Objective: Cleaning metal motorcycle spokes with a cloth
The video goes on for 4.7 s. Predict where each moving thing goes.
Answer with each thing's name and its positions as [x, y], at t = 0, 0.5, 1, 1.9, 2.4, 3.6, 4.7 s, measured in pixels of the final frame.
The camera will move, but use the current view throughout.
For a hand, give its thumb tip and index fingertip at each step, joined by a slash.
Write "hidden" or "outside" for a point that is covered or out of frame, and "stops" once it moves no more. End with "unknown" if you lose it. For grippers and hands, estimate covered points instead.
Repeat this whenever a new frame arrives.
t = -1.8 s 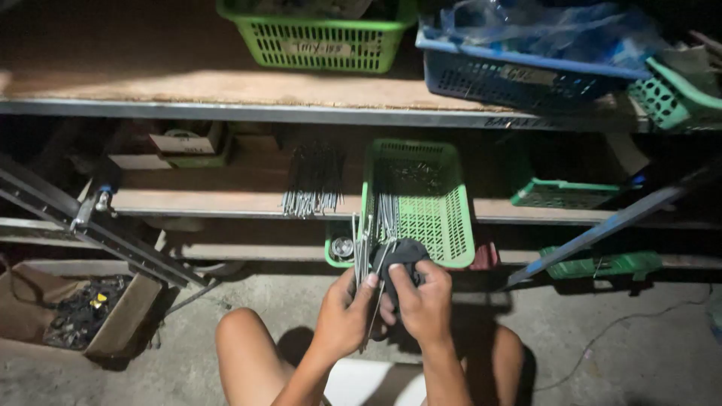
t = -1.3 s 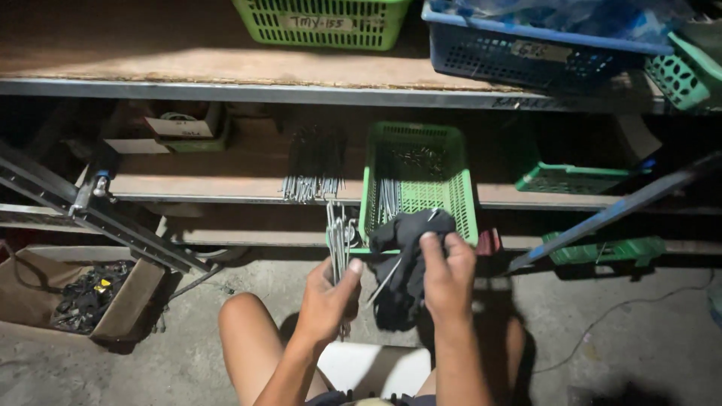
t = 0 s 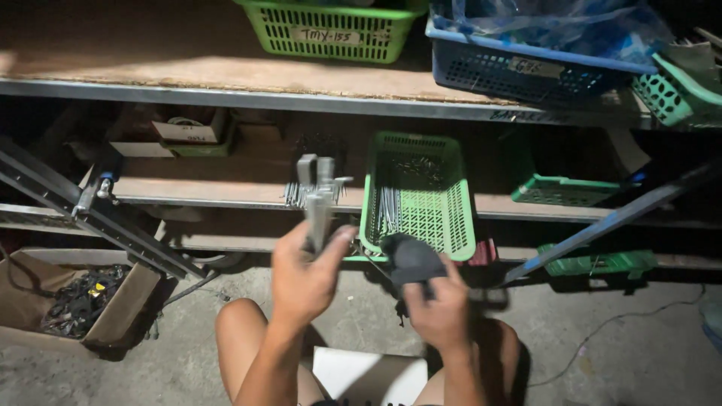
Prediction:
dark gray cloth: [413, 263] [421, 286] [402, 280] [427, 265] [400, 296] [408, 282] [408, 285]
bundle of metal spokes: [319, 209] [200, 243] [358, 257] [346, 259] [389, 284] [366, 299] [363, 320]
single metal spoke: [380, 271] [306, 235] [445, 227] [420, 258] [435, 239] [413, 280] [417, 291]
left hand: [348, 234]/[343, 251] [239, 234]/[247, 230] [382, 279]/[385, 275] [363, 277]/[361, 299] [387, 308]/[395, 301] [373, 325]/[374, 327] [373, 340]/[367, 342]
right hand: [410, 284]/[408, 272] [465, 289]/[455, 281] [402, 272]/[396, 265] [445, 255]/[433, 246] [405, 289]/[392, 276] [446, 257]/[433, 256] [455, 269]/[446, 267]

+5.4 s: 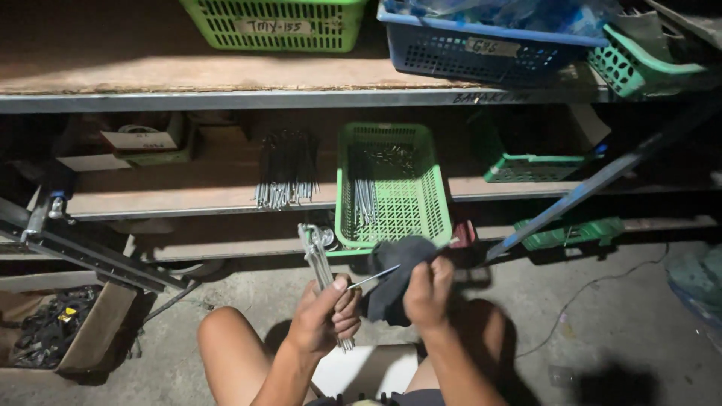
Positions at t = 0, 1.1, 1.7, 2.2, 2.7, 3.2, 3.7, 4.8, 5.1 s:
dark gray cloth: [397, 276] [394, 276] [401, 271] [424, 287] [404, 284] [426, 239] [398, 276] [399, 266] [414, 256]
bundle of metal spokes: [323, 276] [354, 280] [356, 286] [351, 204] [360, 227] [361, 265] [359, 267] [375, 275] [373, 283]
single metal spoke: hidden hidden hidden hidden hidden [407, 252] [404, 238] [408, 233] [409, 261]
left hand: [342, 281]/[332, 310] [370, 282]/[361, 308] [374, 294]/[362, 320] [341, 228]/[343, 229] [362, 243]/[371, 261] [364, 275]/[375, 292] [371, 283]/[368, 292] [385, 299]/[385, 314] [386, 303]/[383, 323]
right hand: [421, 268]/[415, 271] [410, 268]/[415, 279] [423, 257]/[419, 277] [448, 273]/[438, 285] [419, 264]/[411, 258] [444, 235]/[436, 233] [395, 274]/[388, 268] [407, 262]/[407, 278] [437, 231]/[428, 236]

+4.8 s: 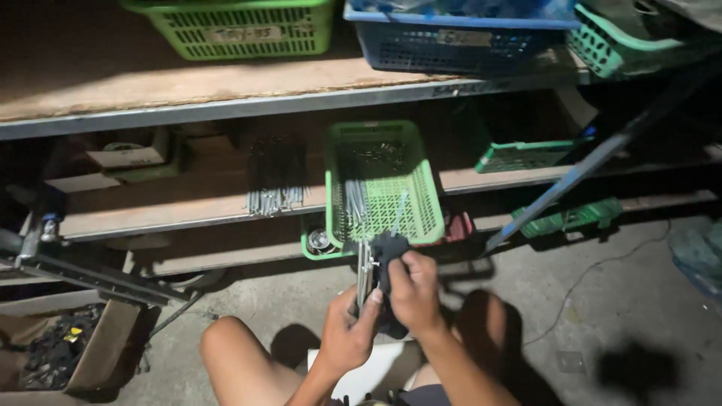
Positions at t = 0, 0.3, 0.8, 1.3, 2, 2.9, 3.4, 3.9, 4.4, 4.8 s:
dark gray cloth: [389, 265] [403, 254] [386, 259] [393, 266] [390, 268] [395, 264] [402, 286] [411, 313] [376, 307] [379, 308]
bundle of metal spokes: [364, 276] [363, 284] [362, 267] [362, 271] [364, 282] [363, 293] [341, 286] [299, 254] [331, 282] [345, 294]
single metal spoke: [395, 231] [398, 259] [388, 225] [400, 234] [388, 238] [390, 274] [365, 277] [335, 281] [397, 247] [396, 250]
left hand: [376, 299]/[377, 315] [376, 304]/[375, 324] [376, 288]/[378, 301] [376, 288]/[379, 306] [376, 302]/[378, 319] [371, 312]/[369, 330] [351, 289]/[360, 309] [325, 268]/[324, 272] [352, 299]/[350, 309] [360, 312]/[360, 329]
right hand: [396, 260]/[398, 276] [424, 226]/[416, 232] [386, 265]/[383, 277] [400, 257]/[405, 275] [390, 276]/[394, 274] [417, 244]/[418, 259] [399, 320]/[412, 295] [420, 306]/[430, 304] [395, 300]/[384, 306] [389, 295]/[376, 297]

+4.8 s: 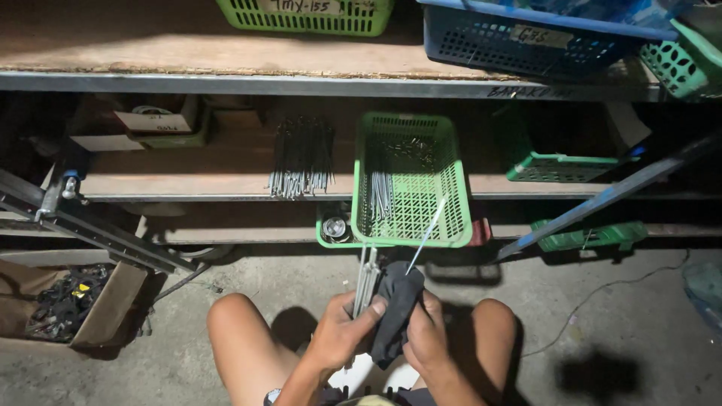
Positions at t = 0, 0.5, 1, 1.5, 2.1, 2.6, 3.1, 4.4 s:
dark gray cloth: [395, 304] [386, 302] [413, 291] [429, 293] [423, 291] [404, 257] [406, 258] [413, 244]
bundle of metal spokes: [364, 288] [353, 286] [344, 304] [358, 193] [367, 222] [372, 253] [372, 260] [351, 252]
single metal spoke: [421, 248] [427, 272] [399, 294] hidden hidden hidden hidden hidden
single metal spoke: hidden hidden hidden hidden hidden hidden [390, 259] [403, 244]
left hand: [378, 307]/[375, 325] [370, 296]/[370, 311] [357, 321]/[356, 336] [352, 217]/[347, 215] [371, 238]/[377, 241] [376, 275]/[385, 283] [382, 273]/[390, 283] [361, 264]/[371, 259]
right hand: [406, 293]/[392, 293] [398, 311]/[390, 311] [449, 281]/[443, 284] [455, 284]/[425, 294] [443, 282]/[432, 288] [410, 255]/[399, 253] [419, 259]/[405, 248] [441, 225]/[432, 215]

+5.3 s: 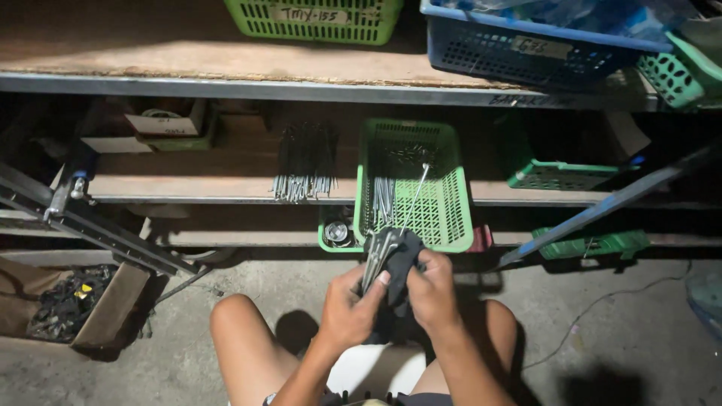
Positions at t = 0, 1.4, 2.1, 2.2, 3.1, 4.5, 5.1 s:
dark gray cloth: [398, 271] [391, 294] [398, 279] [400, 272] [418, 270] [393, 285] [418, 267]
bundle of metal spokes: [377, 262] [366, 250] [345, 274] [350, 285] [346, 303] [378, 285] [360, 292]
single metal spoke: [408, 214] hidden [396, 258] [404, 254] [407, 271] [422, 237] [420, 261]
left hand: [384, 281]/[383, 291] [377, 275]/[378, 263] [363, 278]/[369, 267] [368, 285]/[374, 274] [364, 303]/[375, 308] [380, 306]/[383, 306] [375, 305]/[371, 325]
right hand: [400, 264]/[391, 255] [398, 293]/[396, 289] [409, 265]/[399, 258] [409, 260]/[398, 256] [430, 250]/[420, 244] [398, 292]/[388, 290] [440, 256]/[421, 262]

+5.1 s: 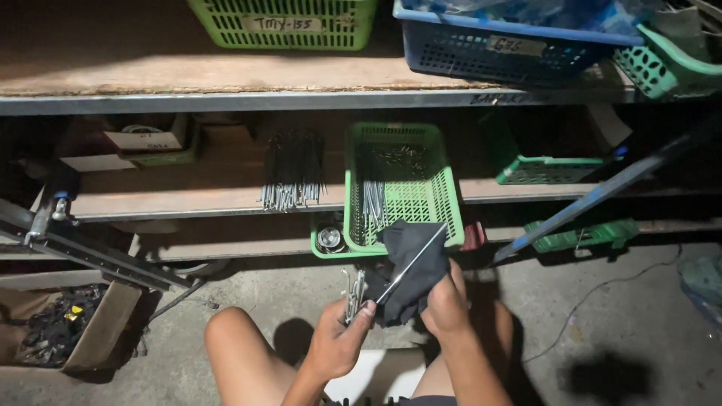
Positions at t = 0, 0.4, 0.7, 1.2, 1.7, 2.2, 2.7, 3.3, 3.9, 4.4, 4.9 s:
dark gray cloth: [411, 268] [429, 274] [391, 291] [412, 262] [409, 272] [414, 276] [398, 280] [430, 257] [408, 273] [422, 262] [403, 281]
bundle of metal spokes: [354, 298] [349, 295] [372, 295] [366, 306] [379, 313] [354, 299] [389, 310] [357, 316] [382, 316] [360, 321] [390, 301]
single metal spoke: [412, 263] [401, 251] [414, 248] [406, 271] [422, 255] [396, 247] [420, 247] [404, 261] [419, 261] [411, 269] [428, 245]
left hand: [369, 309]/[367, 330] [366, 306]/[363, 324] [375, 317]/[375, 318] [372, 324]/[378, 321] [382, 326]/[385, 326] [366, 311]/[372, 312] [380, 325]/[390, 312] [365, 328]/[372, 328] [380, 328]/[381, 330] [368, 334]/[375, 334] [388, 316]/[390, 315]
right hand: [432, 256]/[413, 264] [434, 286]/[424, 269] [392, 298]/[383, 291] [436, 249]/[420, 248] [422, 279]/[411, 264] [436, 269]/[418, 259] [407, 296]/[391, 285] [460, 243]/[448, 237] [419, 270]/[406, 261] [451, 239]/[436, 233] [418, 296]/[406, 266]

